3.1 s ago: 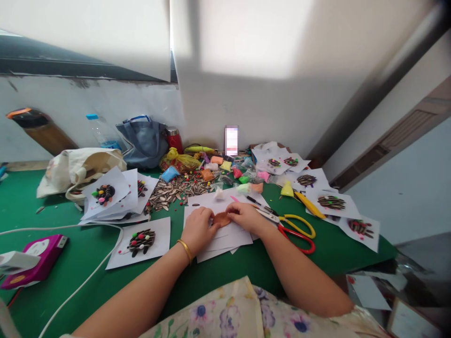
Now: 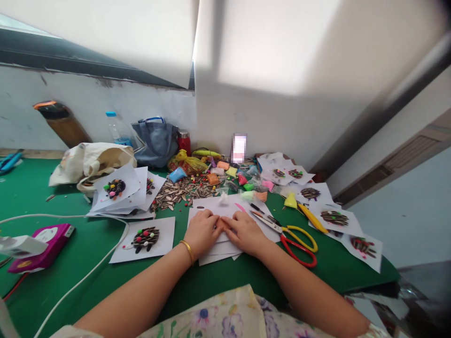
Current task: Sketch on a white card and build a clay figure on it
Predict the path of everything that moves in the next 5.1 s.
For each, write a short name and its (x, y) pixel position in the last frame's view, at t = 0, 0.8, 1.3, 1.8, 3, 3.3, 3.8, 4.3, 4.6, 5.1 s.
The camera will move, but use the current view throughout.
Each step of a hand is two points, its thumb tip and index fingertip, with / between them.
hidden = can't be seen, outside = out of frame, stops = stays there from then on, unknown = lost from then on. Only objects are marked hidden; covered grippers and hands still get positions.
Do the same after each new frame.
left hand: (222, 226)/(220, 223) (221, 226)/(218, 211) (221, 227)/(220, 211) (223, 227)/(221, 217) (223, 227)/(221, 216) (218, 223)/(220, 217) (218, 235)/(221, 216) stops
right hand: (226, 230)/(221, 218) (225, 225)/(218, 221) (234, 220)/(224, 215) (233, 221)/(224, 215) (235, 236)/(224, 229) (234, 237)/(221, 228) (230, 240)/(219, 234) (234, 236)/(226, 231) (233, 238)/(223, 233) (239, 234)/(231, 227)

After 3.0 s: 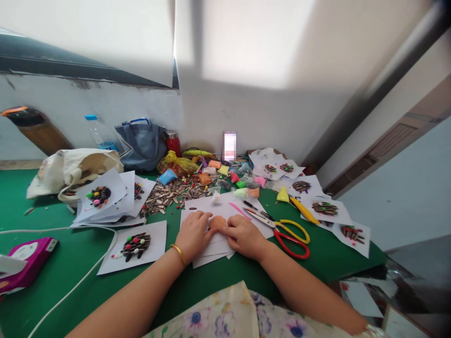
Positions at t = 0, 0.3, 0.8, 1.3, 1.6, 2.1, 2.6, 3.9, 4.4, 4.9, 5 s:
left hand: (216, 228)/(213, 217) (211, 224)/(212, 217) (212, 236)/(214, 217) stops
right hand: (228, 235)/(217, 230) (228, 237)/(214, 229) (223, 240)/(212, 235) (228, 236)/(219, 232) (226, 238)/(216, 233) (232, 233)/(224, 227) (230, 234)/(222, 222) (216, 231)/(210, 227) (218, 228)/(212, 224) (218, 228)/(213, 226) (219, 227)/(213, 222)

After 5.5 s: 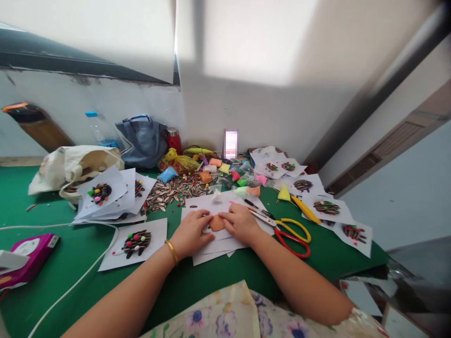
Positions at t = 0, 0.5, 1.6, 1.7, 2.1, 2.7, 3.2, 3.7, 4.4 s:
right hand: (225, 220)/(219, 215) (221, 229)/(214, 228) (216, 229)/(211, 223) (216, 229)/(211, 224) (218, 227)/(212, 222) (219, 225)/(214, 218) (226, 219)/(219, 213) (224, 232)/(215, 229) (215, 232)/(215, 213)

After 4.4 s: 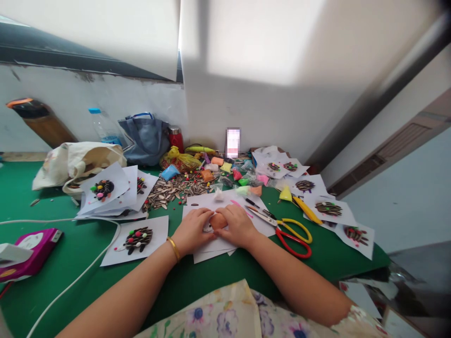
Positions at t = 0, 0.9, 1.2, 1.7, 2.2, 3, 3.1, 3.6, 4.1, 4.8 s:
right hand: (216, 230)/(216, 211) (216, 227)/(219, 205) (214, 228)/(217, 206) (221, 233)/(213, 227) (218, 231)/(213, 225) (228, 223)/(220, 217) (229, 221)/(222, 214) (229, 221)/(222, 213) (233, 220)/(225, 211) (234, 225)/(226, 220)

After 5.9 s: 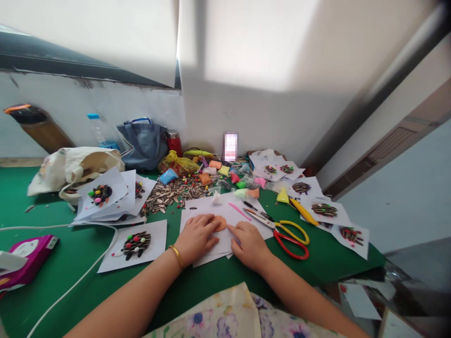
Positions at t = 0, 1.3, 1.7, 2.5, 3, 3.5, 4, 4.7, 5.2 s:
left hand: (217, 240)/(222, 222) (216, 240)/(225, 227) (211, 236)/(215, 218) stops
right hand: (233, 240)/(227, 226) (232, 242)/(225, 227) (230, 244)/(221, 227) (229, 235)/(225, 218) (239, 227)/(230, 213) (230, 236)/(221, 224) (227, 238)/(219, 226) (227, 234)/(218, 224) (228, 229)/(221, 223)

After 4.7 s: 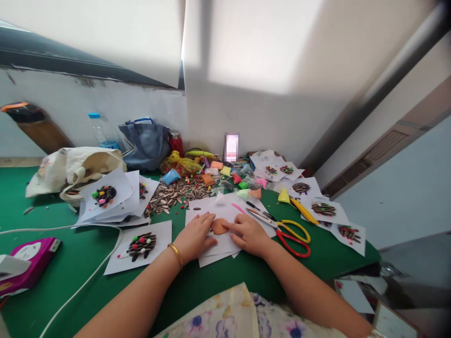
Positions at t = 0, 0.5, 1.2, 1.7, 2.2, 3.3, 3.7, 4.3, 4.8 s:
right hand: (232, 234)/(223, 224) (233, 229)/(226, 223) (230, 228)/(222, 221) (229, 224)/(222, 217) (228, 225)/(221, 219) (229, 225)/(222, 219) (230, 224)/(223, 220) (229, 225)/(222, 218) (227, 227)/(221, 218)

